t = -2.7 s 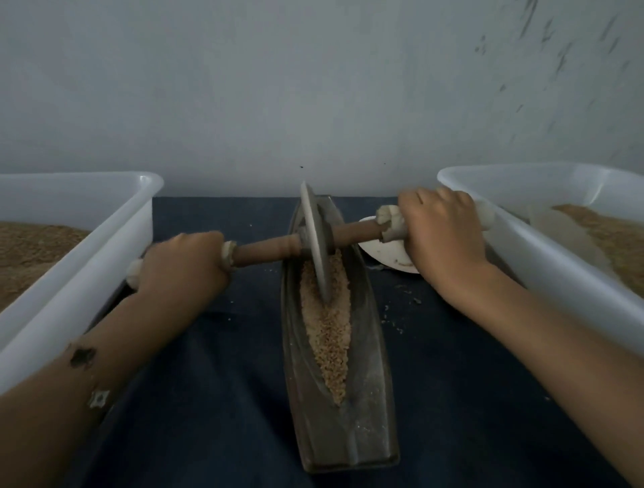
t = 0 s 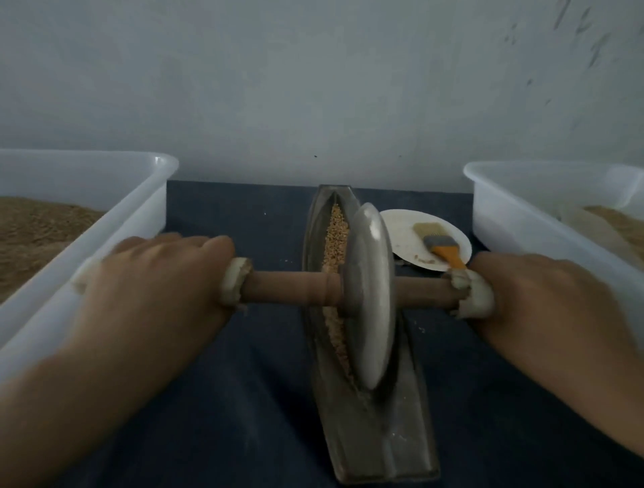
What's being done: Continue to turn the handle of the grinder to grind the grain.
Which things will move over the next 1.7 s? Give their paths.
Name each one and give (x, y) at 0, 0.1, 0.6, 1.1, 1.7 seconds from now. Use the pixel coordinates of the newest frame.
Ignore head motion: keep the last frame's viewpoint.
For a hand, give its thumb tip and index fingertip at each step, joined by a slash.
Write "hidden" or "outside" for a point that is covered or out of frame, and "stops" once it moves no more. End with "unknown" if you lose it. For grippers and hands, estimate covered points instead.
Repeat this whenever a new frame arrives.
metal grinding wheel with wooden handle: (366, 292) (361, 267) (339, 239) (353, 287) (338, 237)
left hand: (221, 283)/(209, 271) (227, 264)/(225, 258) (243, 245)/(236, 243) (215, 329)/(214, 307) (237, 251)/(232, 254)
right hand: (481, 312)/(487, 300) (452, 286)/(453, 268) (445, 236)/(443, 230) (473, 303)/(473, 281) (438, 233)/(437, 226)

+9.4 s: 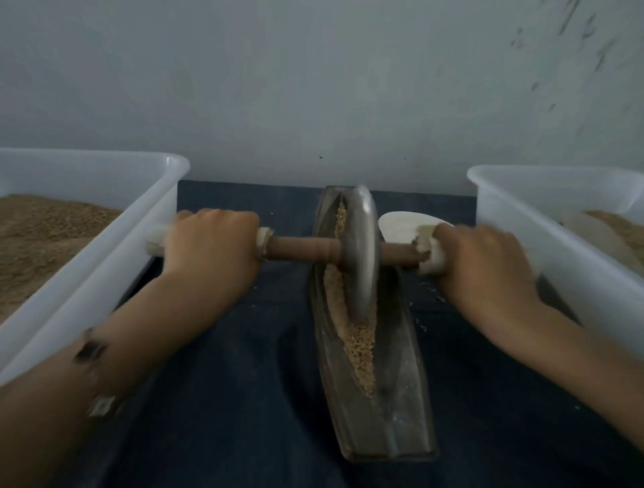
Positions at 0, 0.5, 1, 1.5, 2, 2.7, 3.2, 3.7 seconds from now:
metal grinding wheel with wooden handle: (360, 253) (352, 263) (347, 245) (363, 282) (351, 219) (353, 253) (357, 267) (368, 263)
left hand: (244, 242)/(246, 246) (241, 268)/(229, 273) (242, 254)/(238, 254) (246, 291)/(236, 286) (257, 214)/(258, 214) (247, 249)/(242, 250) (246, 271)/(235, 271) (235, 270)/(243, 257)
right hand: (439, 262)/(443, 256) (441, 266)/(440, 256) (426, 241)/(427, 234) (446, 308)/(446, 291) (426, 216)/(422, 218) (429, 251)/(428, 249) (446, 278)/(449, 262) (439, 276)/(436, 263)

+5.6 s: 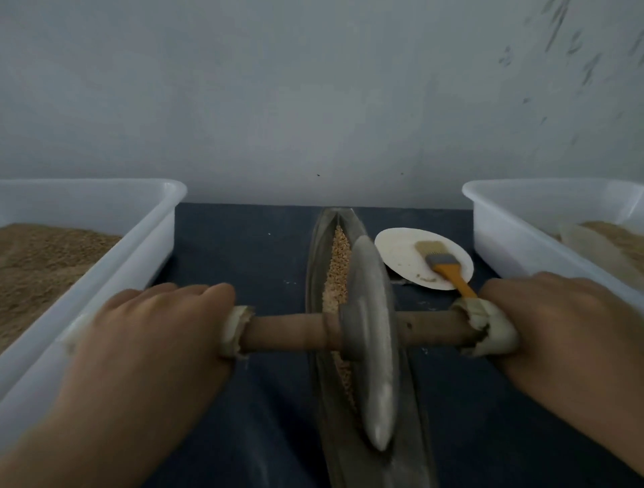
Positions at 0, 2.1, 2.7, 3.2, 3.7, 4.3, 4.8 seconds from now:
metal grinding wheel with wooden handle: (370, 332) (365, 324) (344, 249) (374, 319) (345, 238) (358, 311) (353, 262)
left hand: (231, 325)/(216, 318) (228, 321)/(214, 318) (239, 256)/(237, 256) (218, 314)/(218, 305) (248, 238)/(249, 234) (243, 304)/(228, 307) (251, 260)/(248, 255)
right hand: (489, 338)/(496, 337) (498, 353)/(493, 333) (448, 245)/(442, 236) (495, 346)/(497, 332) (444, 238)/(441, 231) (488, 331)/(487, 313) (451, 263)/(446, 259)

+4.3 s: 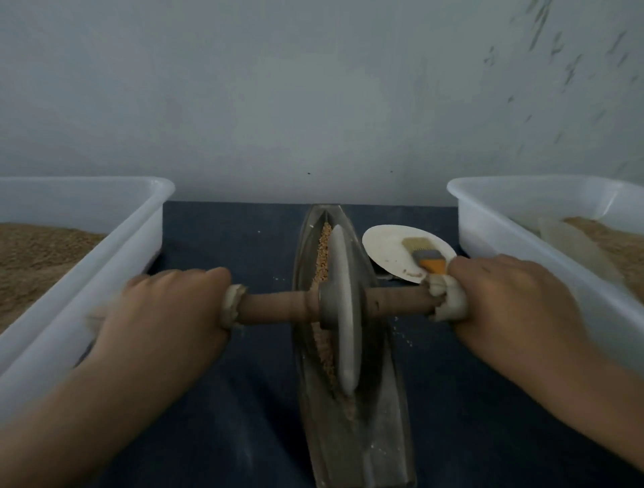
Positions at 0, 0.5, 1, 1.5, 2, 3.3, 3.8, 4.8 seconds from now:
metal grinding wheel with wooden handle: (343, 305) (339, 257) (335, 304) (322, 243) (349, 328) (339, 265) (333, 284) (334, 288)
left hand: (230, 299)/(215, 302) (239, 256)/(236, 251) (232, 314)/(213, 315) (243, 258)/(237, 254) (216, 378)/(205, 349) (251, 264)/(246, 254) (245, 287)/(233, 290) (239, 298)/(228, 295)
right hand: (469, 322)/(468, 305) (435, 258)/(430, 254) (465, 317)/(459, 296) (416, 230)/(411, 221) (476, 364)/(475, 328) (421, 260)/(419, 259) (416, 280)/(420, 259) (431, 297)/(436, 271)

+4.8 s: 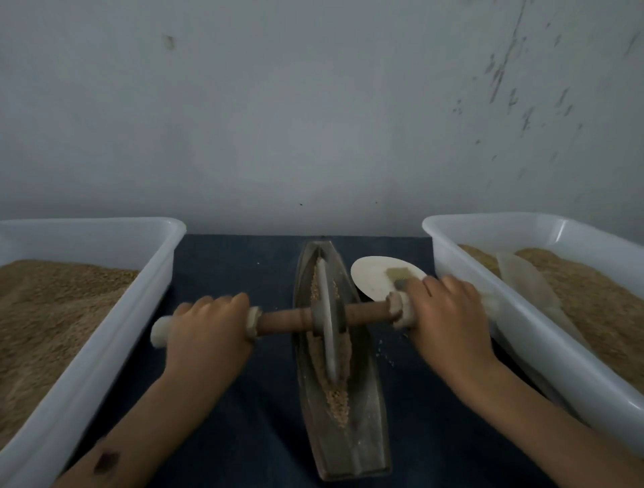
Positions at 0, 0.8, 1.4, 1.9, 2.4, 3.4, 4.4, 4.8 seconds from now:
metal grinding wheel with wooden handle: (328, 317) (326, 286) (339, 330) (321, 287) (342, 344) (344, 345) (344, 351) (321, 282)
left hand: (247, 327)/(240, 325) (252, 286)/(249, 285) (247, 344)/(237, 335) (243, 296)/(239, 296) (230, 367)/(231, 356) (236, 358)/(225, 358) (240, 347)/(221, 353) (247, 293)/(240, 291)
right hand: (408, 322)/(412, 301) (401, 283)/(400, 279) (417, 338)/(414, 318) (406, 276)/(400, 273) (443, 366)/(434, 346) (440, 364)/(436, 345) (450, 369)/(444, 353) (397, 264)/(393, 264)

